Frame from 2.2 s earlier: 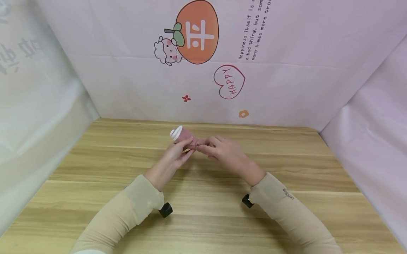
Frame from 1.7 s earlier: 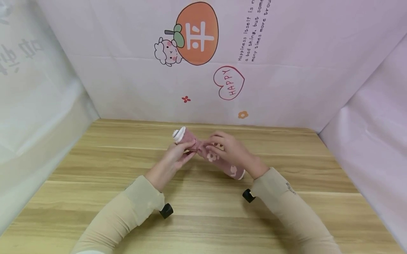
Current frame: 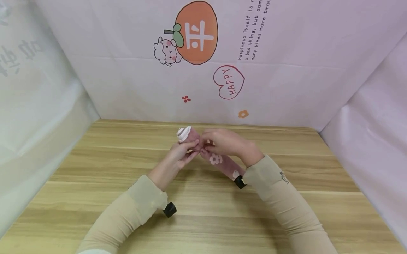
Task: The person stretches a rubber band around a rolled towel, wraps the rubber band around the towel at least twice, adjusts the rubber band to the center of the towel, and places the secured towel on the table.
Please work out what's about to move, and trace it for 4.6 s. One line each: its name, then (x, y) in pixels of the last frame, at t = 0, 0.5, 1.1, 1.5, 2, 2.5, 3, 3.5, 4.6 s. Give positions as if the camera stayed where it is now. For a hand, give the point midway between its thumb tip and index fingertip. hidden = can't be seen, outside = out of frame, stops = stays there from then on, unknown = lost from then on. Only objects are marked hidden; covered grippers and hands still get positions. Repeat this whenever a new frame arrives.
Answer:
right hand: (208, 148) (213, 151) (209, 146) (209, 148) (211, 148) (215, 151) (216, 155) (217, 154) (215, 148)

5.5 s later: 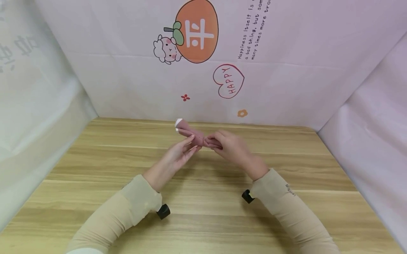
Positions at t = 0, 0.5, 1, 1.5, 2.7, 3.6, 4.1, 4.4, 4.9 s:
rolled pink towel: (206, 143) (204, 145) (202, 146) (206, 150) (208, 154) (206, 153) (207, 150) (208, 150) (208, 147)
right hand: (213, 143) (207, 148) (206, 153) (209, 144) (217, 153) (216, 154) (216, 146) stops

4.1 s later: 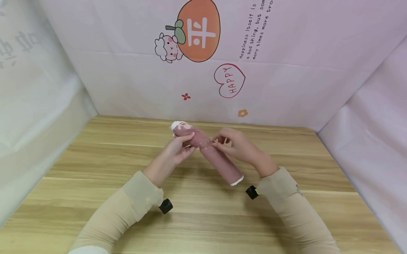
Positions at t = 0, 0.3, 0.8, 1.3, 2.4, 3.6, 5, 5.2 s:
left hand: (196, 133) (198, 134) (197, 135) (199, 136) (199, 138) (203, 141) (208, 144) (207, 143)
right hand: (217, 145) (214, 147) (215, 146) (215, 145) (209, 148) (209, 150) (219, 157) (221, 157)

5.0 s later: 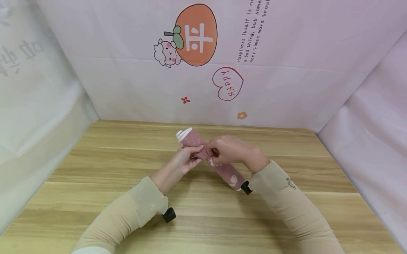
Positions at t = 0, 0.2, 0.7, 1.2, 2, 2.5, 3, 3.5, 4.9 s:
rolled pink towel: (209, 157) (209, 156) (209, 155) (210, 153) (211, 150) (208, 145) (207, 144) (205, 147) (205, 155)
thin rubber band: (208, 153) (209, 154) (211, 154) (210, 151) (211, 149) (208, 145) (208, 145) (203, 148) (203, 153)
left hand: (207, 146) (206, 145) (204, 143) (204, 141) (204, 141) (203, 142) (202, 138) (199, 138) (201, 146)
right hand: (218, 159) (219, 159) (225, 161) (217, 154) (219, 149) (216, 146) (214, 146) (209, 150) (207, 159)

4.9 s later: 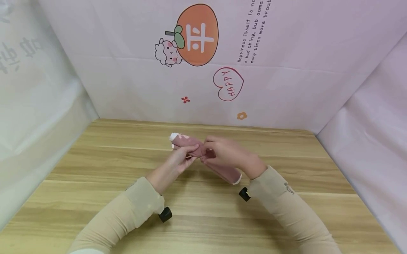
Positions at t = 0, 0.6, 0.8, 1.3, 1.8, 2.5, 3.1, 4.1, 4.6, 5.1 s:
rolled pink towel: (205, 155) (204, 154) (205, 154) (205, 153) (205, 155) (206, 154) (206, 150) (205, 147) (205, 144) (201, 147)
thin rubber band: (203, 152) (203, 151) (204, 152) (205, 152) (205, 153) (207, 154) (208, 150) (206, 147) (204, 144) (200, 147)
left hand: (201, 146) (201, 144) (202, 144) (201, 142) (201, 143) (202, 142) (198, 140) (194, 141) (195, 142) (202, 142)
right hand: (207, 159) (208, 155) (210, 158) (211, 158) (209, 159) (216, 160) (216, 151) (216, 148) (214, 147) (208, 152)

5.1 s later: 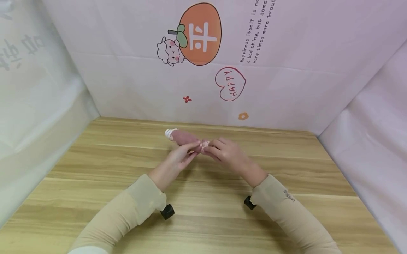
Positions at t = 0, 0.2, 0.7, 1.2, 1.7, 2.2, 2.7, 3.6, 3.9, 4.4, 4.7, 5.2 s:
rolled pink towel: (203, 147) (203, 147) (206, 150) (206, 154) (206, 155) (207, 157) (207, 158) (208, 158) (205, 157) (205, 155) (204, 154) (204, 151)
thin rubber band: (202, 147) (202, 147) (205, 149) (205, 152) (207, 152) (206, 152) (205, 153) (209, 155) (208, 155) (207, 154) (204, 153) (205, 151)
left hand: (203, 142) (204, 143) (206, 144) (207, 148) (207, 148) (207, 148) (207, 147) (205, 150) (203, 150) (204, 148) (199, 148) (199, 144)
right hand: (209, 152) (209, 154) (212, 146) (212, 155) (219, 157) (215, 157) (214, 157) (220, 160) (219, 160) (215, 157) (212, 154) (217, 153)

